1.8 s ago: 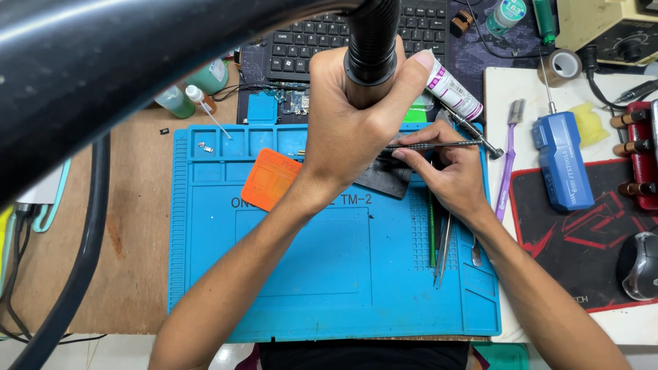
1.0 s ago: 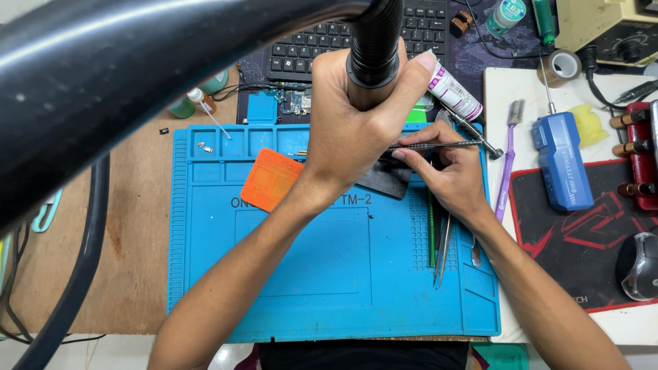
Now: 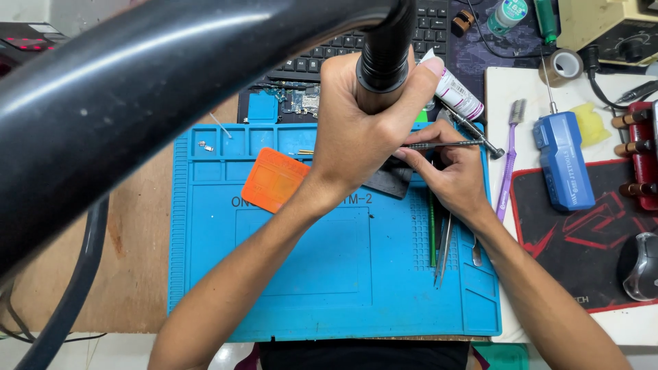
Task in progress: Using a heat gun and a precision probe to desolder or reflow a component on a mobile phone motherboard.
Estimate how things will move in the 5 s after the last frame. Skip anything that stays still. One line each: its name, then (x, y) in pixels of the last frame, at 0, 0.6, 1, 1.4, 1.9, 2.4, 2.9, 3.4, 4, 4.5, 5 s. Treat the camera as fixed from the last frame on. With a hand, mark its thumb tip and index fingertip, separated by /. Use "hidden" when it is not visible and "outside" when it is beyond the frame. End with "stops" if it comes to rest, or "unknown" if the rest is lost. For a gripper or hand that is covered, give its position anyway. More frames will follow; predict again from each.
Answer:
black hot air gun with hose: (380, 83) (381, 83) (383, 85) (388, 88) (383, 83) (369, 77) (370, 78) (373, 80) (306, 41) (298, 39) (303, 42)
left hand: (438, 64)/(382, 110) (437, 63)/(384, 111) (437, 66)/(377, 113) (441, 72)/(377, 113) (436, 64)/(381, 110) (429, 54)/(367, 102) (431, 57)/(369, 105) (434, 59)/(372, 106) (376, 13)/(338, 90) (373, 8)/(336, 99) (377, 14)/(337, 99)

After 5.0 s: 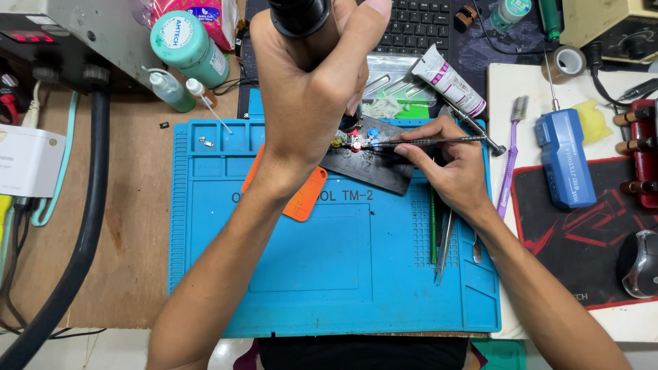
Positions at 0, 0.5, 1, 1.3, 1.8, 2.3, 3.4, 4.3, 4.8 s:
black hot air gun with hose: (306, 34) (313, 37) (317, 41) (318, 43) (354, 61) (358, 63) (374, 76) (379, 76) (370, 70)
left hand: (382, 6)/(340, 93) (387, 10)/(343, 82) (388, 7)/(343, 86) (391, 11)/(345, 89) (420, 36)/(355, 90) (423, 38)/(363, 92) (437, 55)/(378, 99) (439, 56)/(376, 103) (434, 50)/(369, 98)

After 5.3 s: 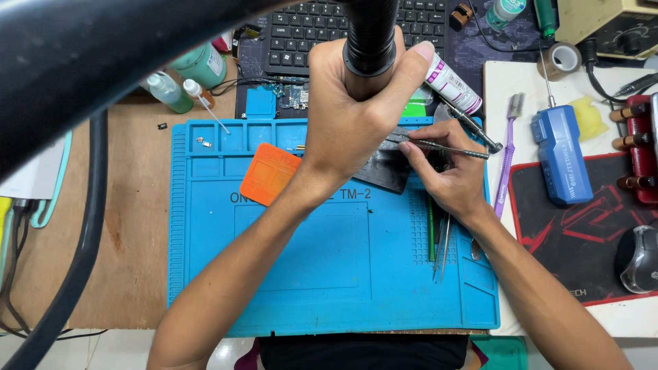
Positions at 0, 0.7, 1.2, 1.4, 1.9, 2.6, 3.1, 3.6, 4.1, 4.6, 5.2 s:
black hot air gun with hose: (368, 70) (370, 72) (380, 77) (383, 78) (386, 81) (379, 76) (365, 65) (374, 74) stops
left hand: (428, 48)/(364, 95) (430, 52)/(369, 100) (435, 57)/(379, 104) (438, 59)/(382, 106) (442, 62)/(380, 106) (434, 56)/(375, 101) (426, 43)/(364, 93) (432, 52)/(373, 99) (431, 48)/(370, 97) stops

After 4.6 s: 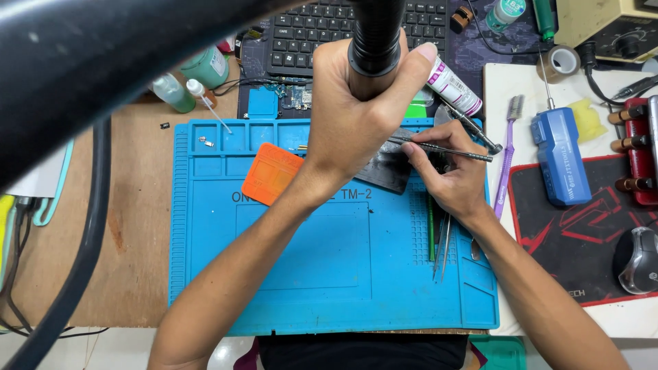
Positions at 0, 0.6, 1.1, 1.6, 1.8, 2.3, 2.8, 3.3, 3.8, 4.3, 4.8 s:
black hot air gun with hose: (372, 71) (374, 75) (355, 78) (369, 85) (377, 88) (371, 89) (373, 88) (380, 89) (373, 89) stops
left hand: (432, 50)/(368, 95) (434, 52)/(369, 99) (419, 49)/(371, 99) (431, 59)/(382, 112) (438, 61)/(390, 116) (436, 60)/(387, 113) (442, 55)/(384, 109) (449, 62)/(392, 113) (441, 57)/(389, 108) (442, 56)/(390, 107) (436, 54)/(385, 104)

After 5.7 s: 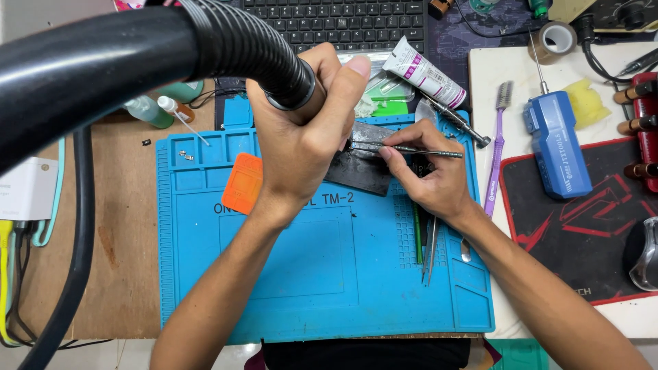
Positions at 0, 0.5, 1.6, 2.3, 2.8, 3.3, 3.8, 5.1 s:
black hot air gun with hose: (298, 100) (292, 93) (306, 100) (317, 106) (321, 109) (327, 110) (316, 105) (306, 101)
left hand: (365, 63)/(317, 119) (357, 59)/(312, 115) (371, 64)/(327, 123) (379, 70)/(326, 123) (383, 74)/(331, 126) (388, 77)/(334, 125) (380, 72)/(326, 125) (371, 67)/(322, 121)

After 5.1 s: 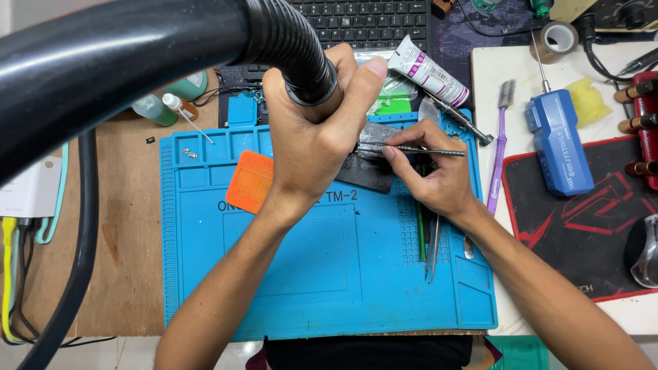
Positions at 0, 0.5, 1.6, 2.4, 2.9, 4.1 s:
black hot air gun with hose: (315, 97) (300, 91) (304, 101) (303, 95) (305, 95) (299, 91)
left hand: (380, 63)/(331, 116) (367, 55)/(317, 113) (370, 57)/(320, 116) (370, 54)/(320, 114) (370, 53)/(312, 111) (363, 52)/(318, 112)

